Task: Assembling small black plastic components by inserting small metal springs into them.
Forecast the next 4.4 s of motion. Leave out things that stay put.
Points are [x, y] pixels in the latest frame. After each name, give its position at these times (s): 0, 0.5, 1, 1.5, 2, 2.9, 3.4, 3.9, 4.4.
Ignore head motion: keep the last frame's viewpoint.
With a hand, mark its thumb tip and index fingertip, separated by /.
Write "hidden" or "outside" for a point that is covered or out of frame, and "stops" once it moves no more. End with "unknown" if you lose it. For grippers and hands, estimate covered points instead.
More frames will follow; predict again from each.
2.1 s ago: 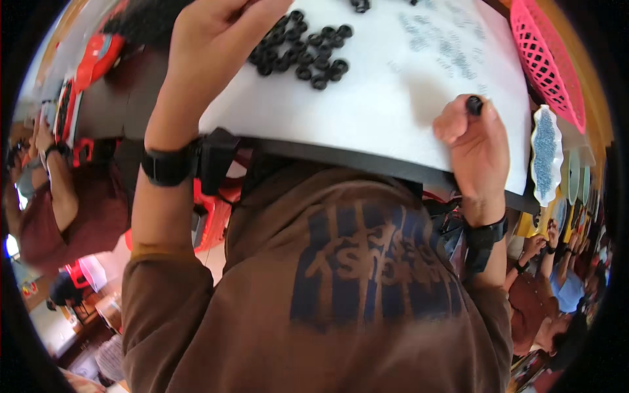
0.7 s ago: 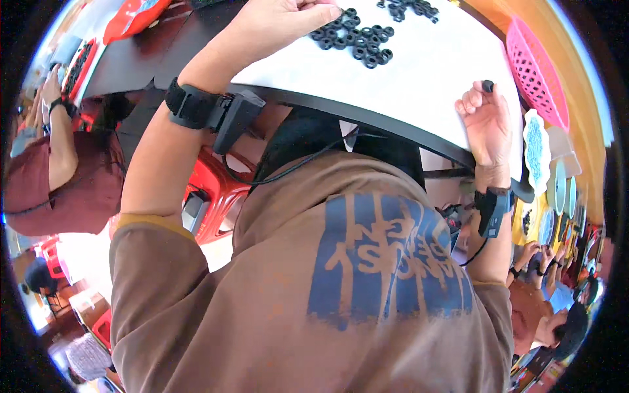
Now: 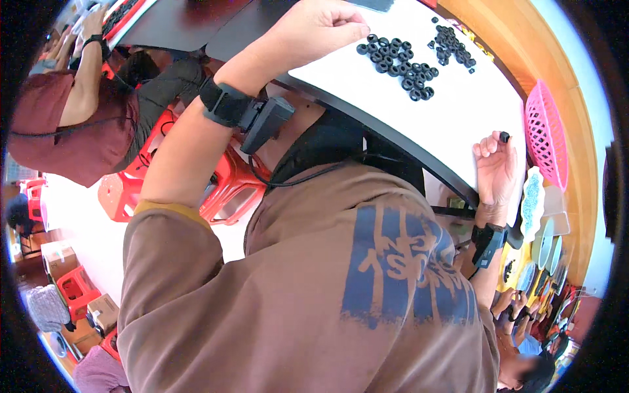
left hand: [363, 29]/[356, 35] [352, 38]/[347, 42] [357, 46]/[354, 47] [356, 47]/[352, 47] [360, 51]/[355, 51] [337, 46]/[333, 49] [336, 45]/[333, 46] [335, 44]/[333, 47] [341, 32]/[338, 39]

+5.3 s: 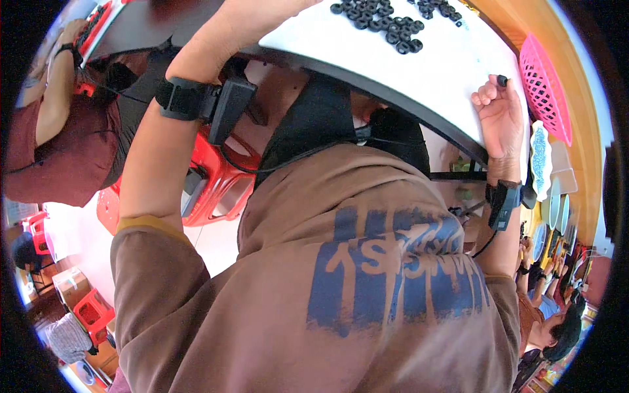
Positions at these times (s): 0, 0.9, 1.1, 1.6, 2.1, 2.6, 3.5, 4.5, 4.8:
black round plastic housing with spring: [502, 81] [503, 86] [502, 85] [503, 87] [500, 91] [495, 94] [483, 82] [480, 88] [480, 88]
left hand: outside/[318, 2] [305, 12]/[301, 17] [304, 13]/[302, 16] [304, 11]/[301, 13] [311, 10]/[311, 13] [311, 10]/[311, 14] [307, 8]/[308, 11] [309, 7]/[307, 11] [303, 8]/[300, 12]
right hand: [512, 84]/[490, 76] [512, 88]/[493, 82] [512, 87]/[494, 83] [513, 89]/[493, 85] [511, 92]/[490, 87] [507, 95]/[485, 87] [486, 89]/[488, 84] [401, 160]/[393, 157] unknown

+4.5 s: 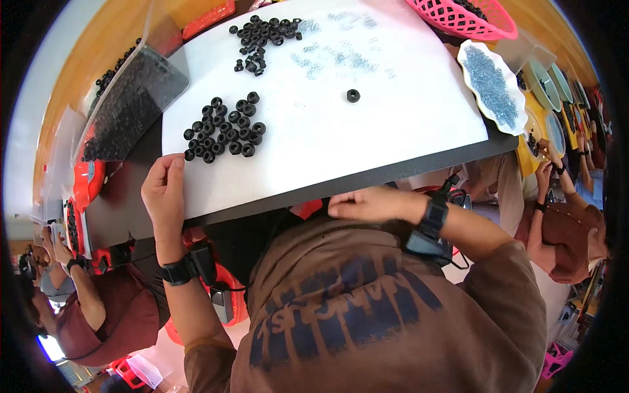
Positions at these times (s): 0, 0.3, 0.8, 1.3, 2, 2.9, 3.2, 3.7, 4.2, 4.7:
left hand: [177, 158]/[181, 156] [176, 161]/[179, 160] [164, 170]/[166, 168] [168, 173]/[170, 169] [168, 171]/[170, 168] [165, 177]/[166, 178] [164, 177]/[165, 178] [157, 177]/[159, 174] [333, 201]/[327, 160] [376, 154]/[390, 104]

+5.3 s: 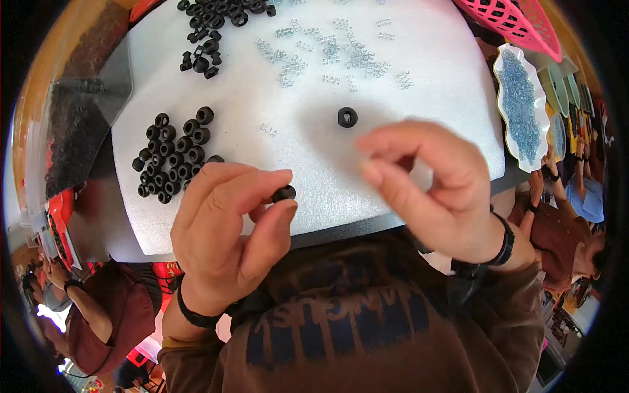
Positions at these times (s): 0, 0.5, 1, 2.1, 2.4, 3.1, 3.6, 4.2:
black round plastic housing with spring: [347, 118] [347, 116] [302, 58] [281, 81] [288, 72] [289, 77] [295, 86] [294, 90]
small black plastic plunger: [283, 195] [256, 163] [258, 68] [270, 70] [274, 67] [286, 80] [292, 77] [289, 76]
left hand: [281, 197]/[283, 171] [230, 172]/[246, 141] [213, 69]/[240, 44] [255, 85]/[256, 57] [250, 81]/[260, 48] [262, 101]/[272, 56] [277, 110]/[269, 53] [283, 111]/[275, 45]
right hand: [376, 176]/[365, 148] [360, 131]/[349, 106] [359, 56]/[289, 33] [306, 68]/[285, 72] [319, 48]/[295, 69] [314, 63]/[302, 73] [318, 62]/[312, 76] [320, 55]/[298, 83]

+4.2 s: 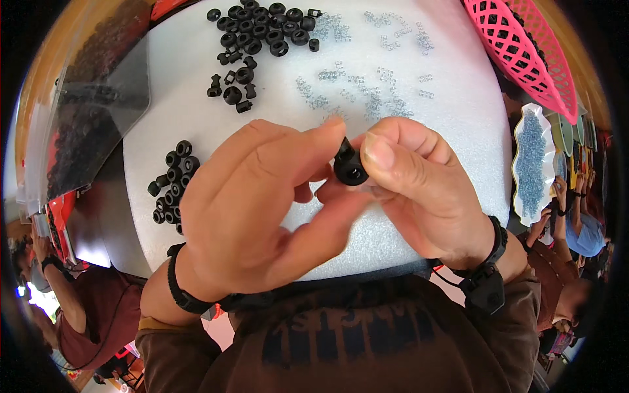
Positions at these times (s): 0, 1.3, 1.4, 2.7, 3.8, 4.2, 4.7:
black round plastic housing with spring: [351, 170] [354, 184] [355, 184] [351, 180] [347, 177] stops
small black plastic plunger: [345, 149] [344, 161] [344, 161] [341, 159] [351, 165] [346, 165] [344, 161]
left hand: [330, 179]/[339, 117] [325, 163]/[323, 154] [328, 169]/[324, 154] [339, 168]/[332, 144] [323, 184]/[347, 131] [333, 180]/[344, 133] [339, 187]/[343, 126]
right hand: [382, 138]/[351, 157] [380, 147]/[362, 177] [381, 146]/[363, 177] [380, 182]/[352, 162] [382, 177]/[358, 168] [379, 165]/[355, 172] [379, 156]/[349, 154]

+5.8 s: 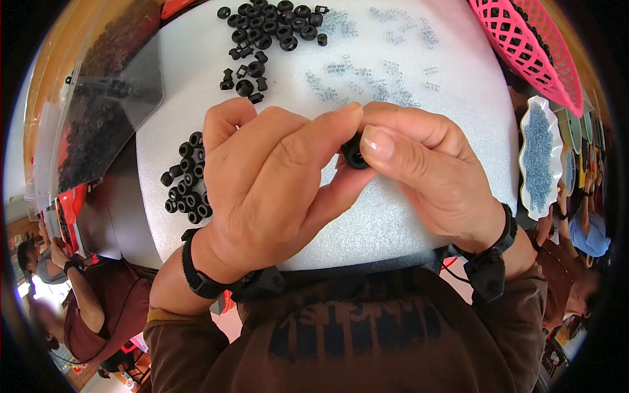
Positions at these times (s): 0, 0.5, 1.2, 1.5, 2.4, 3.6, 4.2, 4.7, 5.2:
black round plastic housing with spring: [355, 153] [352, 172] [352, 183] [346, 178] [461, 116] hidden hidden hidden hidden
small black plastic plunger: [355, 140] hidden hidden hidden [458, 91] hidden hidden hidden hidden
black hollow round plastic housing: hidden hidden hidden hidden hidden hidden [319, 201] [343, 198] [413, 105]
left hand: [343, 161]/[353, 106] [347, 173]/[313, 150] [340, 179]/[311, 181] [336, 180]/[300, 183] [255, 144]/[265, 189] [259, 213]/[250, 190] [309, 225]/[304, 177] [312, 220]/[312, 181] [259, 173]/[260, 153]
right hand: [388, 141]/[336, 140] [369, 152]/[337, 172] [363, 168]/[354, 195] [364, 155]/[348, 193] [505, 84]/[421, 141] [349, 163]/[338, 180] [355, 225]/[329, 175] [375, 199]/[342, 171] [440, 105]/[386, 94]

